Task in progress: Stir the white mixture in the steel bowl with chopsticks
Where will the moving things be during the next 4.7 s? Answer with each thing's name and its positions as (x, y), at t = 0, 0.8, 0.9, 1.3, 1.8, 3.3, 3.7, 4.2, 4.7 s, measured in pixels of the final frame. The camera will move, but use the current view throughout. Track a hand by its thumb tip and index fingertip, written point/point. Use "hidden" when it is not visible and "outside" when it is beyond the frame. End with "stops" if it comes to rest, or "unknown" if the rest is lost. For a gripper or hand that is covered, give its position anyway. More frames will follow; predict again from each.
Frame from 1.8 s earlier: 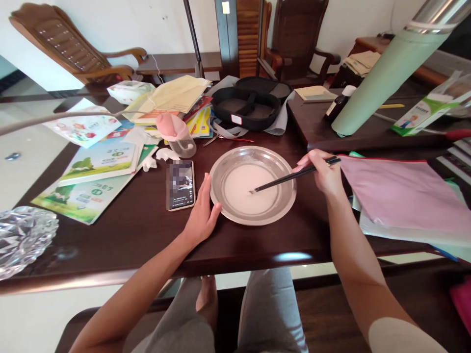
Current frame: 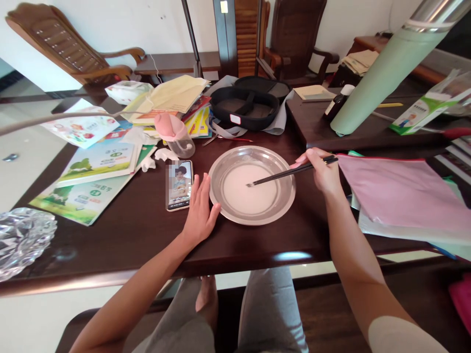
pair of black chopsticks: (292, 172) (283, 175) (286, 173) (283, 174) (282, 176) (284, 177) (294, 173) stops
right hand: (305, 151)/(297, 162) (296, 155)/(290, 166) (298, 154)/(291, 164) (296, 155)/(290, 166) (295, 155)/(289, 166) (296, 156)/(290, 168) (306, 150)/(298, 162) stops

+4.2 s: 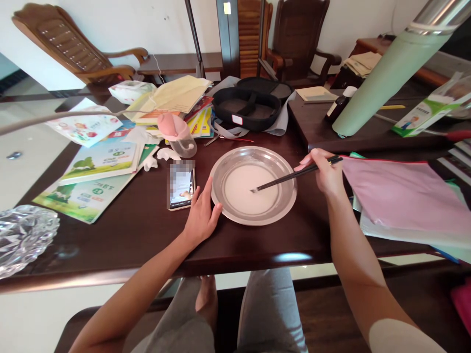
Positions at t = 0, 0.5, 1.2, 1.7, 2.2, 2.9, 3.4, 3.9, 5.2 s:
pair of black chopsticks: (297, 175) (296, 174) (280, 180) (281, 179) (281, 179) (294, 170) (292, 172) (297, 173) (293, 171)
right hand: (309, 150)/(300, 164) (308, 151)/(299, 164) (294, 160)/(286, 170) (294, 160)/(287, 171) (294, 160)/(287, 170) (307, 151)/(299, 163) (304, 152)/(296, 164) (310, 150)/(300, 163) (306, 156)/(299, 161)

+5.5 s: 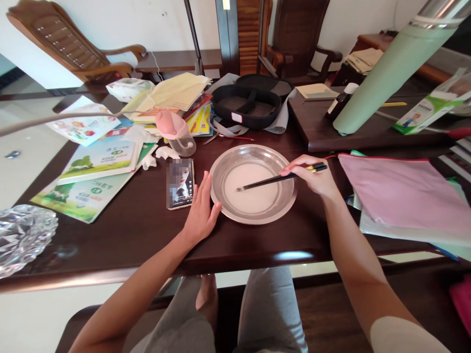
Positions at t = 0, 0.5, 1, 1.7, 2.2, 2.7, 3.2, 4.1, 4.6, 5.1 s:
pair of black chopsticks: (282, 177) (283, 174) (288, 170) (295, 177) (291, 178) (287, 176) (283, 176) (287, 177) (283, 176) (283, 175)
right hand: (291, 165)/(290, 168) (295, 160)/(290, 166) (301, 156)/(295, 162) (307, 153)/(299, 162) (303, 155)/(296, 163) (300, 158)/(293, 164) stops

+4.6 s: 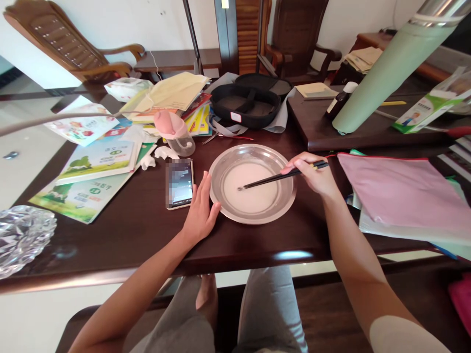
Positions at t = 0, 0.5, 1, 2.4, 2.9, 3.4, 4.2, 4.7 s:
pair of black chopsticks: (283, 176) (282, 175) (282, 175) (283, 173) (284, 170) (292, 167) (285, 177) (282, 173)
right hand: (296, 160)/(290, 165) (296, 158)/(290, 164) (294, 160)/(290, 165) (296, 158)/(290, 163) (297, 157)/(291, 163) (303, 153)/(296, 160) (297, 159)/(291, 165) (295, 159)/(290, 164)

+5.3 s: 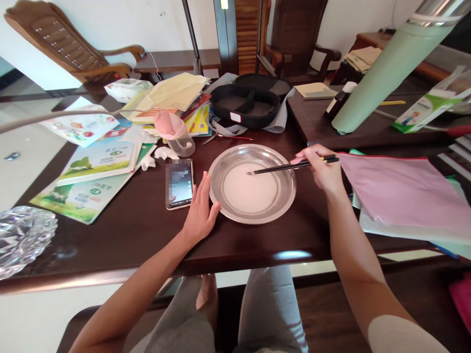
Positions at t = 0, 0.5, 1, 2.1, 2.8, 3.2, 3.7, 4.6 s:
pair of black chopsticks: (293, 167) (290, 167) (299, 168) (288, 179) (293, 167) (285, 170) (289, 169) (282, 172)
right hand: (304, 150)/(297, 157) (300, 154)/(294, 160) (309, 148)/(301, 157) (298, 159)/(292, 168) (304, 151)/(297, 158) (297, 156)/(291, 162) (299, 155)/(292, 162) (294, 158)/(288, 166)

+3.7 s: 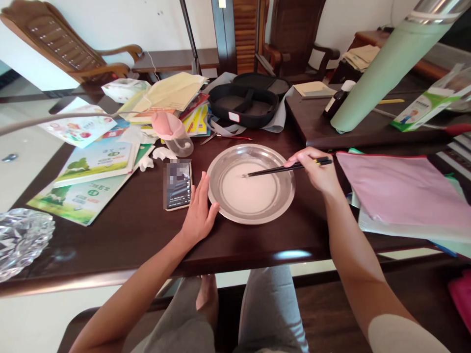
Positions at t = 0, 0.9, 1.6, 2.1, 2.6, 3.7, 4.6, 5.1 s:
pair of black chopsticks: (288, 169) (281, 172) (299, 173) (299, 174) (296, 176) (281, 175) (280, 177) (283, 173)
right hand: (298, 155)/(291, 161) (293, 157)/(286, 165) (309, 148)/(300, 158) (307, 149)/(299, 159) (304, 151)/(296, 161) (294, 157)/(288, 163) (294, 158)/(288, 164) (296, 155)/(290, 162)

